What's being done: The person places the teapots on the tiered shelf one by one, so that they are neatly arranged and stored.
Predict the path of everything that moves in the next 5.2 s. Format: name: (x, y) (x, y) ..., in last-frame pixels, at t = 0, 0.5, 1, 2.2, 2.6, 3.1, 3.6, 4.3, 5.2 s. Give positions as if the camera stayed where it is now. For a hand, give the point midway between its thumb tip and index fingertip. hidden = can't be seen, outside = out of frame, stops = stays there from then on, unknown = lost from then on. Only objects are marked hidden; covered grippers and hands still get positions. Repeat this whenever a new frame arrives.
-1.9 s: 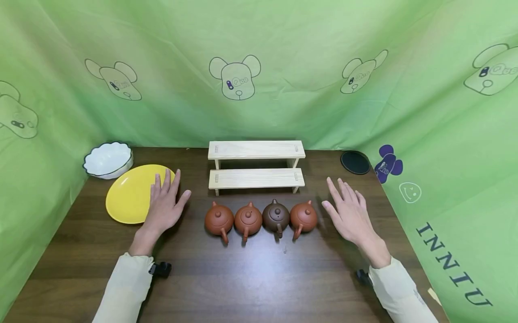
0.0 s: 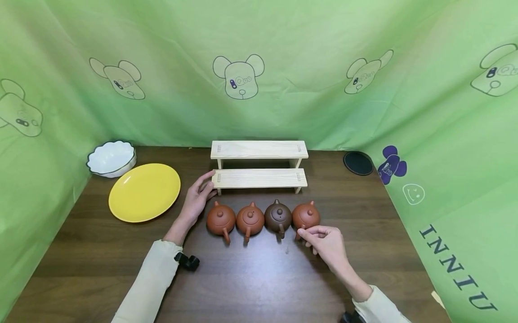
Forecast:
reddish-brown clay teapot: (306, 217) (306, 217) (307, 215) (306, 193) (292, 181) (275, 168) (261, 157) (247, 148) (239, 143)
right hand: (304, 235) (304, 234) (306, 233) (308, 211) (295, 199) (276, 185) (260, 171) (245, 160) (236, 154)

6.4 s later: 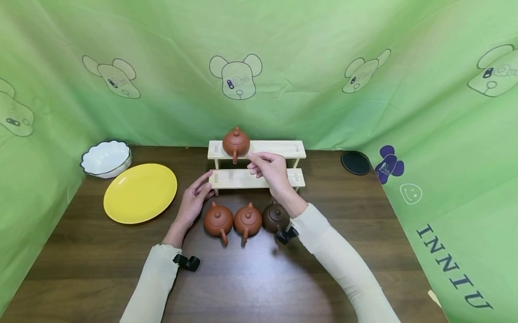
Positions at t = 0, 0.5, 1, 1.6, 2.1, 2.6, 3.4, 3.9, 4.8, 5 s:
dark brown clay teapot: (275, 218) (275, 218) (275, 218) (275, 218) (275, 218) (275, 218) (277, 217) (276, 217) (281, 204) (280, 199)
right hand: (250, 155) (259, 170) (272, 188) (285, 212) (293, 224) (288, 235) (279, 236) (281, 234) (286, 221) (286, 216)

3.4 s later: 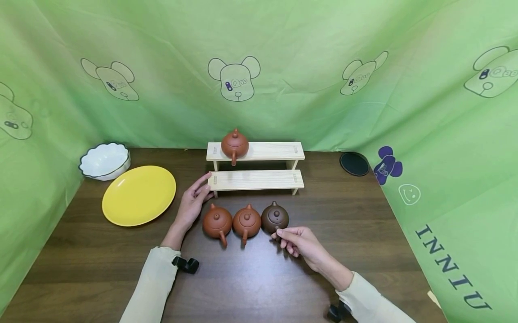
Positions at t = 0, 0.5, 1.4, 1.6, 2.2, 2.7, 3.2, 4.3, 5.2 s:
dark brown clay teapot: (275, 219) (275, 219) (280, 205) (279, 201) (283, 181) (282, 167) (280, 156) (276, 147) (276, 146)
right hand: (278, 237) (280, 236) (285, 223) (285, 218) (288, 196) (287, 180) (285, 167) (280, 156) (278, 152)

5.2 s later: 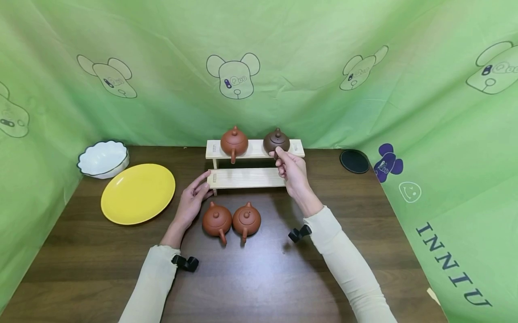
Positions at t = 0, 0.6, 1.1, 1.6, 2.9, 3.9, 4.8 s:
right hand: (278, 150) (275, 152) (276, 151) (285, 157) (276, 208) (271, 219) (263, 229)

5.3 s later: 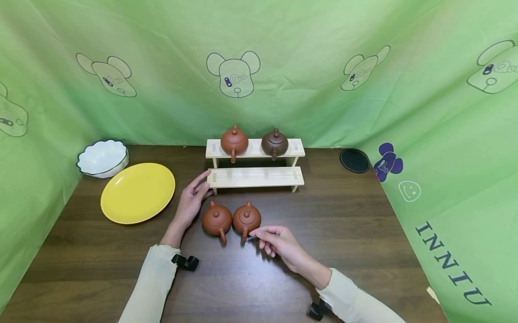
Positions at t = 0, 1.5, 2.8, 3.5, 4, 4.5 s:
reddish-brown clay teapot: (247, 220) (247, 219) (249, 211) (249, 192) (244, 183) (242, 177)
right hand: (255, 236) (245, 239) (249, 230) (249, 207) (245, 197) (242, 190)

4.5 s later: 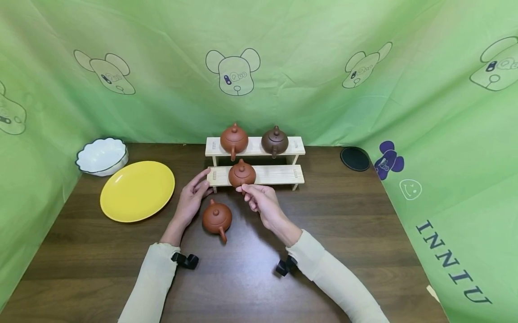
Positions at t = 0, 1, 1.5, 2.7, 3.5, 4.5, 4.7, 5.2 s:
right hand: (242, 188) (240, 183) (245, 182) (249, 198) (243, 216) (232, 234) (229, 236) (222, 240)

